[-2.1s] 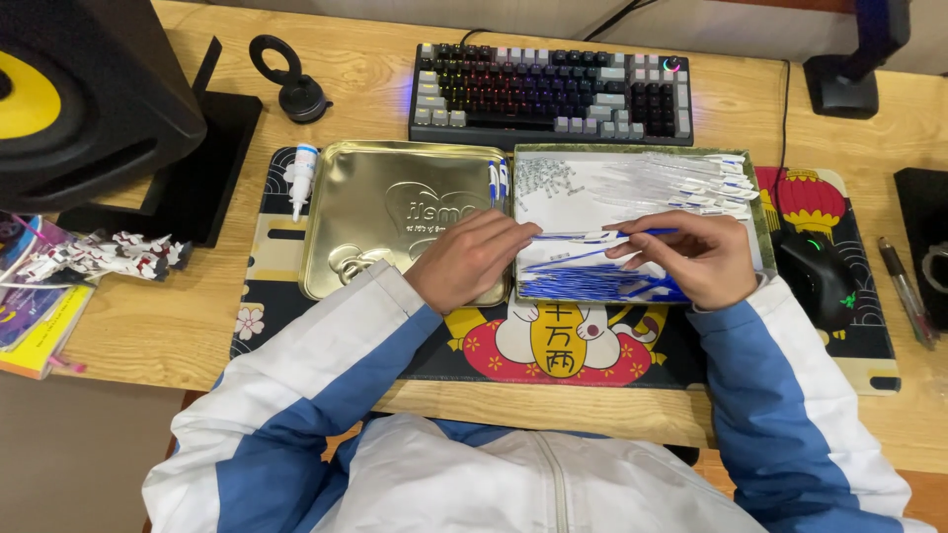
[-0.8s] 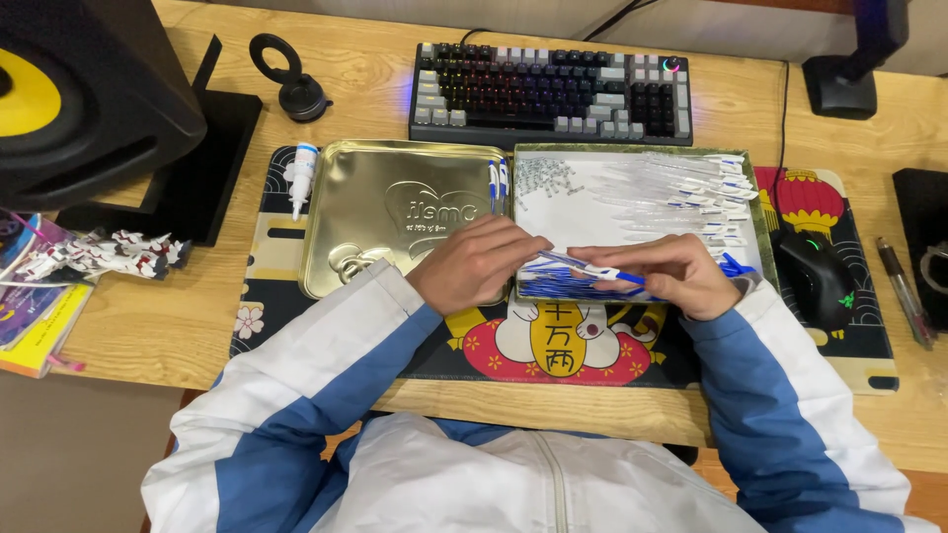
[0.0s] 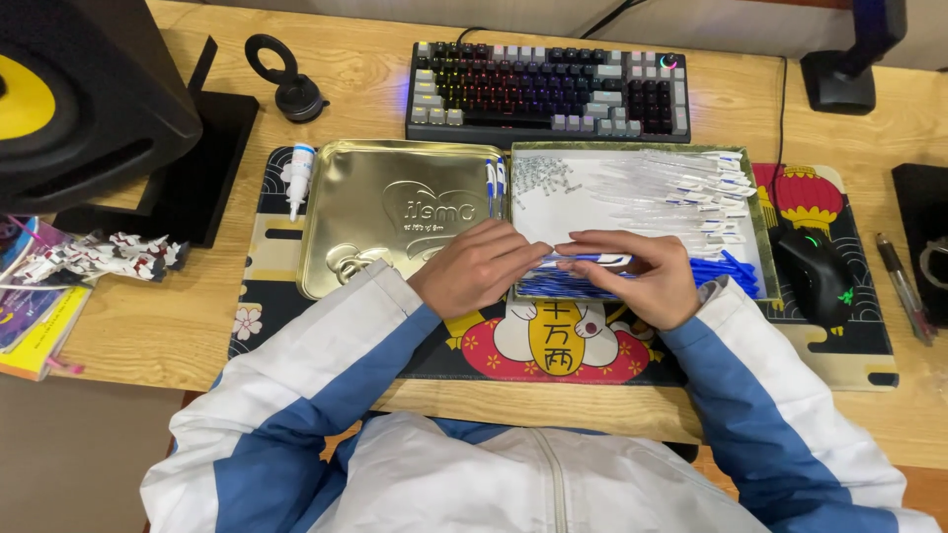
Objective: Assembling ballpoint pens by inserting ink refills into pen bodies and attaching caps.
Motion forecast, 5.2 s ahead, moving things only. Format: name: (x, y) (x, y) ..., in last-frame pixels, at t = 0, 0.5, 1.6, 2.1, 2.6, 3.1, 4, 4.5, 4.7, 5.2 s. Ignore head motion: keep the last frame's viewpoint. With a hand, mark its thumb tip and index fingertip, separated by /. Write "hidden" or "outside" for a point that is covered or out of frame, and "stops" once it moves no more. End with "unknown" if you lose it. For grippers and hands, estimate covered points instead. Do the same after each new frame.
clear pen body with white clip: (570, 259) (573, 263) (575, 253) (470, 160) (472, 185) (482, 181) (489, 174) stops
blue pen plunger cap: (618, 259) hidden (631, 246) (480, 115) (470, 155) (480, 157) hidden hidden hidden hidden
left hand: (530, 264)/(552, 248) (528, 264)/(551, 248) (534, 265)/(551, 249) (469, 200)/(470, 152) (476, 231)/(474, 194) (492, 223)/(485, 193) (505, 230)/(490, 186) stops
right hand: (581, 268)/(579, 235) (628, 259)/(569, 258) (589, 257)/(575, 238) (603, 236)/(590, 200) (600, 243)/(577, 221) (611, 247)/(593, 242) (685, 272)/(668, 250) (683, 270)/(678, 260) (685, 267)/(678, 262) (690, 256)/(686, 242)

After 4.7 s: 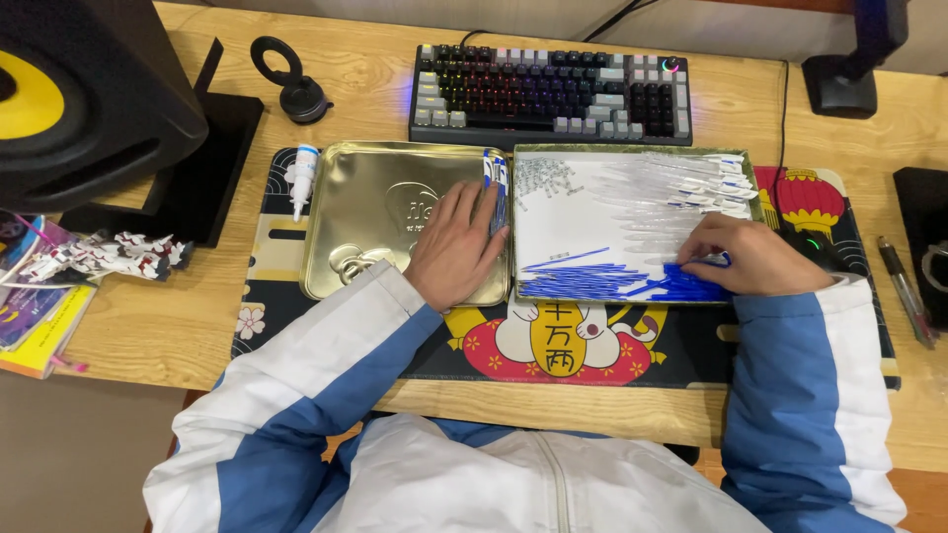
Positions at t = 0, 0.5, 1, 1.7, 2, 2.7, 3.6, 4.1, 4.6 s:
clear pen body with white clip: hidden hidden hidden hidden hidden (659, 204) (661, 203) (620, 195) (554, 211)
left hand: (505, 229)/(496, 186) (504, 230)/(497, 188) (505, 230)/(498, 189) (504, 228)/(498, 190) (505, 228)/(500, 189) (506, 230)/(499, 190) (506, 229)/(499, 188) (510, 218)/(512, 183) (506, 223)/(522, 209)
right hand: (686, 269)/(680, 263) (692, 257)/(687, 244) (701, 273)/(694, 256) (703, 271)/(698, 258) (695, 268)/(691, 253) (689, 212)/(685, 190) (693, 210)/(693, 191) (656, 202)/(656, 188) (581, 182)/(572, 165)

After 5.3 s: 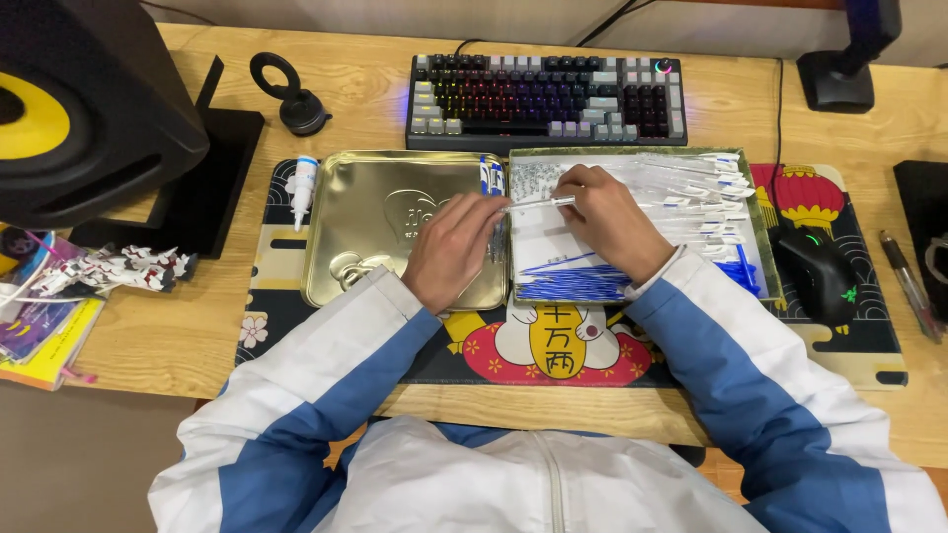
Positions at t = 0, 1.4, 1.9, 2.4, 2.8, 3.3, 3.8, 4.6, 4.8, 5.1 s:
right hand: (564, 209)/(558, 197) (567, 211)/(557, 193) (571, 210)/(563, 189) (568, 187)/(563, 173) (585, 167)/(575, 157) (585, 170)/(579, 160) (544, 227)/(538, 188) (564, 276)/(564, 266) (561, 279)/(559, 268) (558, 281)/(556, 270)

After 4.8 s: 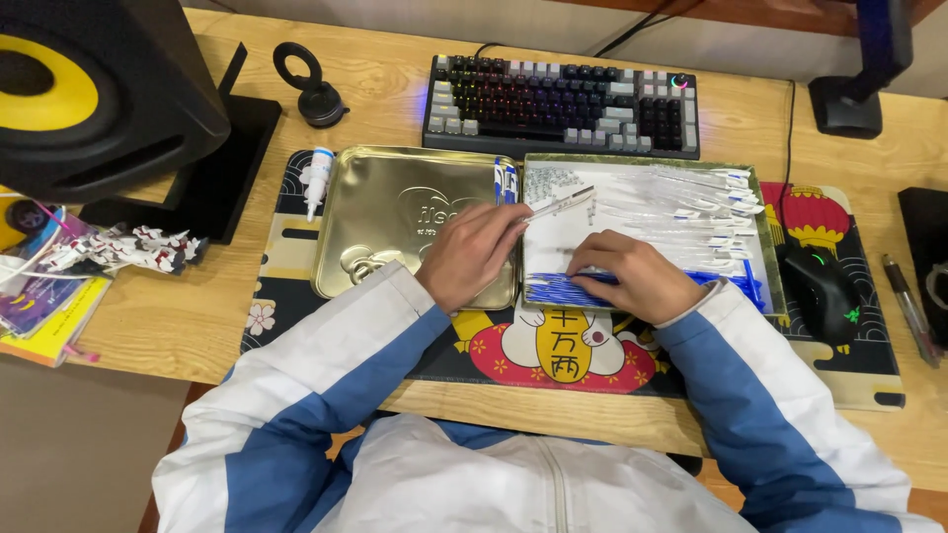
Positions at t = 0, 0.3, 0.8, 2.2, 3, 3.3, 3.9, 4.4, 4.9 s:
clear pen body with white clip: (555, 204) (556, 207) (558, 206) (557, 209) (563, 224) (565, 229) (565, 236) (558, 235) (554, 223)
blue ink refill: hidden hidden (582, 273) (627, 218) (625, 222) (606, 227) (583, 239) (558, 235) (551, 223)
left hand: (519, 230)/(534, 212) (519, 231)/(532, 213) (519, 230)/(534, 213) (519, 231)/(535, 212) (523, 235)/(539, 222) (524, 236)/(540, 223) (520, 240)/(540, 228) (529, 243)/(544, 231) (529, 238)/(532, 222)
right hand: (571, 283)/(570, 272) (569, 285)/(567, 274) (570, 276)/(567, 267) (622, 215)/(606, 199) (614, 219)/(599, 212) (619, 227)/(601, 225) (608, 242)/(590, 242) (593, 256)/(571, 226) (660, 248)/(641, 243)

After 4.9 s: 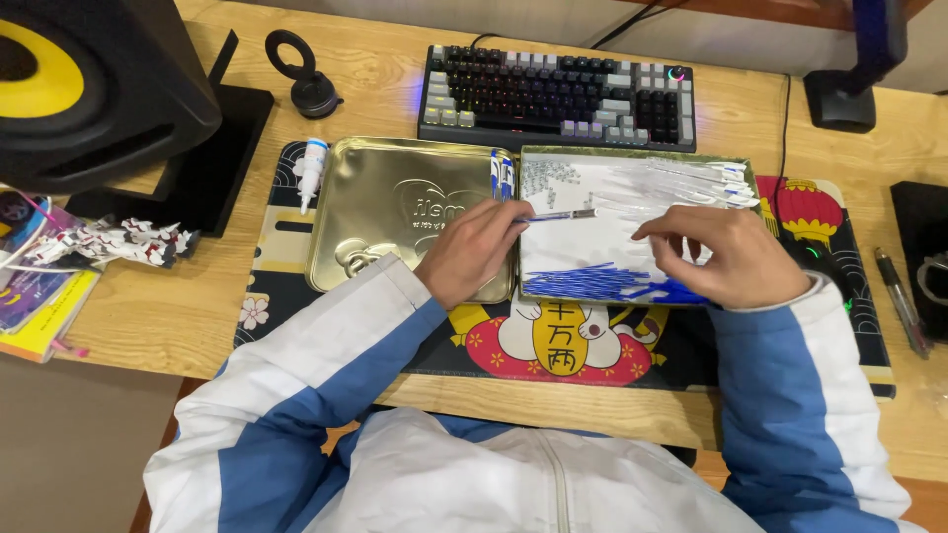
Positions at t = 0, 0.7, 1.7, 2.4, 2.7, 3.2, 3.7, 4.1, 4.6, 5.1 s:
clear pen body with white clip: (551, 216) (558, 221) (561, 218) (582, 268) (587, 276) (576, 241) (565, 224) (565, 220) (564, 241) (562, 251)
blue ink refill: (548, 216) (554, 221) (556, 219) (562, 229) (564, 234) (568, 241) (558, 225) (558, 221) (558, 240) (556, 251)
blue pen plunger cap: hidden hidden (678, 274) (600, 247) (600, 252) (623, 231) (640, 220) (649, 224) (647, 237) (636, 242)
left hand: (526, 231)/(529, 215) (529, 232)/(531, 220) (528, 233)/(534, 218) (537, 261)/(561, 246) (542, 270)/(563, 258) (530, 248)/(548, 233) (525, 236)/(542, 221) (521, 233)/(543, 219) (527, 244)/(549, 231) (538, 261)/(559, 242)
right hand: (657, 241)/(638, 236) (675, 301)/(668, 290) (680, 273)/(673, 259) (588, 258)/(592, 242) (578, 257)/(576, 245) (612, 227)/(592, 224) (619, 219)/(618, 207) (623, 224)/(622, 213) (625, 245)/(620, 238) (612, 248)/(602, 238)

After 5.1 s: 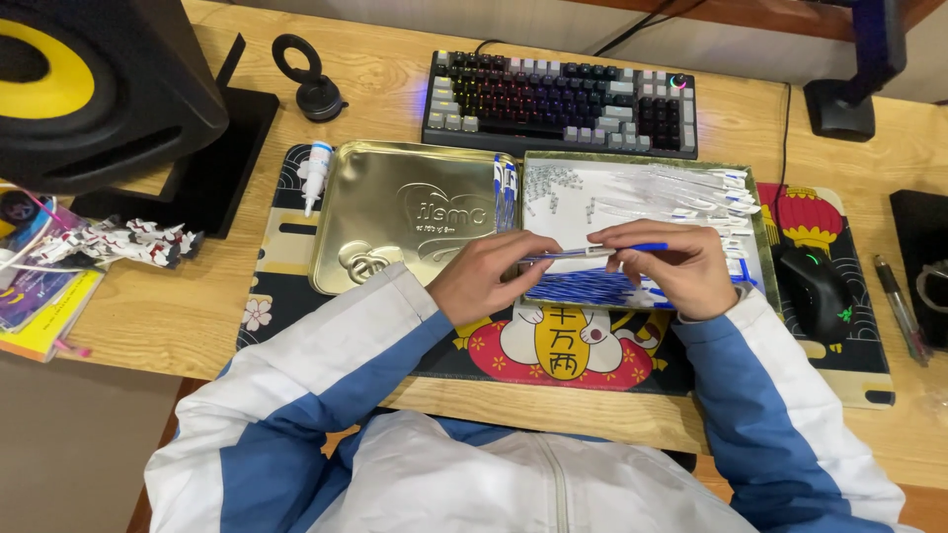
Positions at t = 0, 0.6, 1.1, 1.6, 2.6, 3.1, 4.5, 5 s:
clear pen body with white clip: (567, 255) (567, 263) (571, 270) (573, 278) (558, 250) (554, 248) (555, 252) (556, 263)
blue pen plunger cap: (641, 247) (625, 261) (624, 269) (620, 262) (611, 247) (601, 257) (603, 264) (598, 277)
left hand: (544, 265)/(564, 246) (539, 265)/(580, 252) (534, 266)/(579, 258) (533, 273)/(582, 266) (540, 261)/(576, 241) (544, 252)/(561, 237) (545, 257)/(557, 243) (552, 267)/(568, 251)
right hand: (617, 253)/(608, 243) (601, 268)/(576, 240) (651, 267)/(576, 260) (604, 283)/(591, 274) (602, 250)/(600, 241) (588, 257)/(584, 250) (583, 267)/(573, 254) (612, 273)/(567, 266)

